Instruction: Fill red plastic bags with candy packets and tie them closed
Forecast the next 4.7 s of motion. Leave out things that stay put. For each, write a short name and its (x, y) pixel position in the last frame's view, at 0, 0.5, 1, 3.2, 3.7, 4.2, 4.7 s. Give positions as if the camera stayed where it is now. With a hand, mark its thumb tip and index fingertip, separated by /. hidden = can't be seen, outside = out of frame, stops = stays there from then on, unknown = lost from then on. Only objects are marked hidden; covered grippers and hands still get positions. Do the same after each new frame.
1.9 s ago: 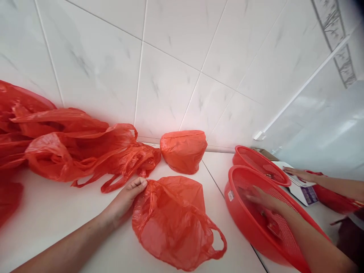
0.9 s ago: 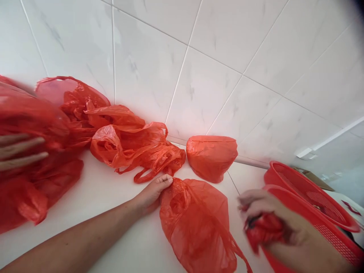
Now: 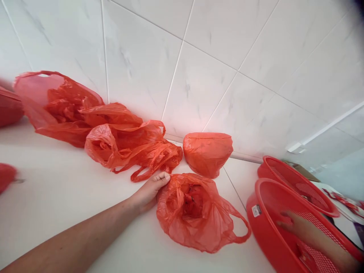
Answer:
red plastic bag: (195, 212) (193, 210) (194, 212) (192, 212) (186, 210) (191, 215) (206, 197)
red polka-dot candy packets: hidden hidden (278, 201) hidden hidden (196, 221) hidden
left hand: (172, 176)/(166, 185) (173, 177)/(168, 184) (173, 177)/(168, 185) (173, 178)/(169, 184) (172, 176)/(170, 184) (178, 189)/(174, 185) (169, 165)/(161, 170)

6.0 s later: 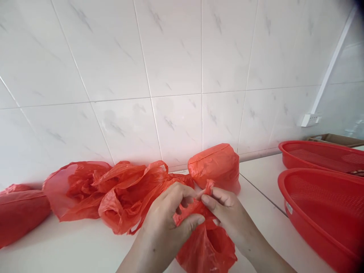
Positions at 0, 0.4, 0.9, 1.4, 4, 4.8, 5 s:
red plastic bag: (206, 243) (204, 235) (206, 237) (212, 231) outside stops
red plastic bag: hidden hidden hidden hidden (184, 203) (189, 194) (190, 192)
left hand: (199, 215)/(202, 206) (193, 200)/(193, 209) (191, 202)/(191, 209) (195, 271)/outside (197, 216)/(192, 193) (155, 209)/(161, 195) (152, 205)/(156, 194)
right hand: (200, 196)/(199, 209) (208, 188)/(195, 194) (209, 199)/(200, 191) (215, 193)/(208, 191) (200, 198)/(199, 203) (221, 181)/(214, 187) (230, 179)/(217, 183)

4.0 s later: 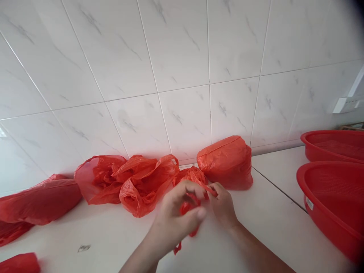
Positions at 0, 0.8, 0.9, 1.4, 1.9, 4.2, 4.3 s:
red plastic bag: (192, 193) (198, 185) (199, 184) (211, 225) (213, 203) (212, 218) (218, 229)
left hand: (204, 205)/(200, 183) (166, 198)/(171, 185) (163, 194)/(166, 184) (192, 202)/(194, 193) (189, 210)/(195, 205) (225, 260)/(242, 268) (206, 227)/(221, 224)
right hand: (209, 190)/(207, 194) (231, 174)/(224, 180) (240, 172)/(226, 175) (270, 193)/(238, 186) (263, 192)/(252, 178) unknown

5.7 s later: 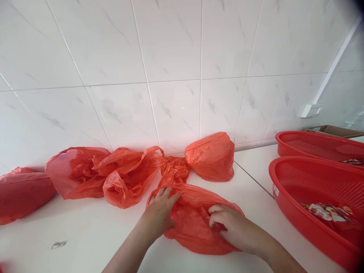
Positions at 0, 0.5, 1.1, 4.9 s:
red plastic bag: (196, 218) (199, 218) (191, 214) (204, 213)
left hand: (170, 222)/(181, 197) (177, 219)/(185, 206) (172, 190)/(165, 184) (163, 194)/(172, 189)
right hand: (229, 233)/(215, 234) (216, 204)/(211, 204) (212, 209)/(203, 202) (297, 194)/(306, 199)

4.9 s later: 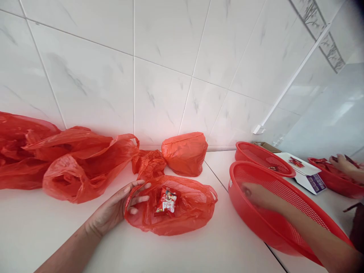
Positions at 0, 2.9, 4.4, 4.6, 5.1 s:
red plastic bag: (173, 206) (174, 206) (194, 183) (199, 195) (189, 206)
left hand: (132, 187)/(143, 182) (135, 188)/(144, 183) (153, 157)/(155, 130) (159, 163)/(174, 162) (180, 187)/(189, 184)
right hand: (245, 189)/(250, 193) (213, 180)/(208, 168) (231, 150)/(229, 153) (226, 154)/(219, 163) (184, 172)/(184, 187)

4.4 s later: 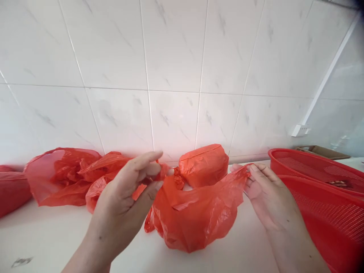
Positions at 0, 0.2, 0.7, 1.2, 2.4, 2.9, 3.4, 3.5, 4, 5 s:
red plastic bag: (195, 212) (199, 233) (201, 244) (202, 243) (202, 237) (113, 250) (11, 266) outside stops
crumpled red plastic bag with loop handle: (147, 195) (147, 195) (147, 195) (147, 195) (147, 195) (147, 195) (147, 195) (147, 195) (147, 195) (145, 222)
crumpled red plastic bag: (173, 184) (173, 184) (173, 184) (173, 184) (173, 184) (173, 184) (173, 184) (173, 184) (173, 184) (181, 203)
left hand: (158, 181)/(157, 155) (164, 187)/(176, 186) (191, 213)/(198, 210) (181, 199)/(189, 206) outside/(209, 258) unknown
right hand: (250, 165)/(250, 170) (243, 171)/(236, 183) (196, 194)/(198, 212) (210, 194)/(195, 215) (206, 197)/(202, 194) (206, 200)/(204, 198) (205, 200)/(203, 199) (205, 201)/(203, 199) (207, 201)/(204, 199) (191, 218)/(191, 221)

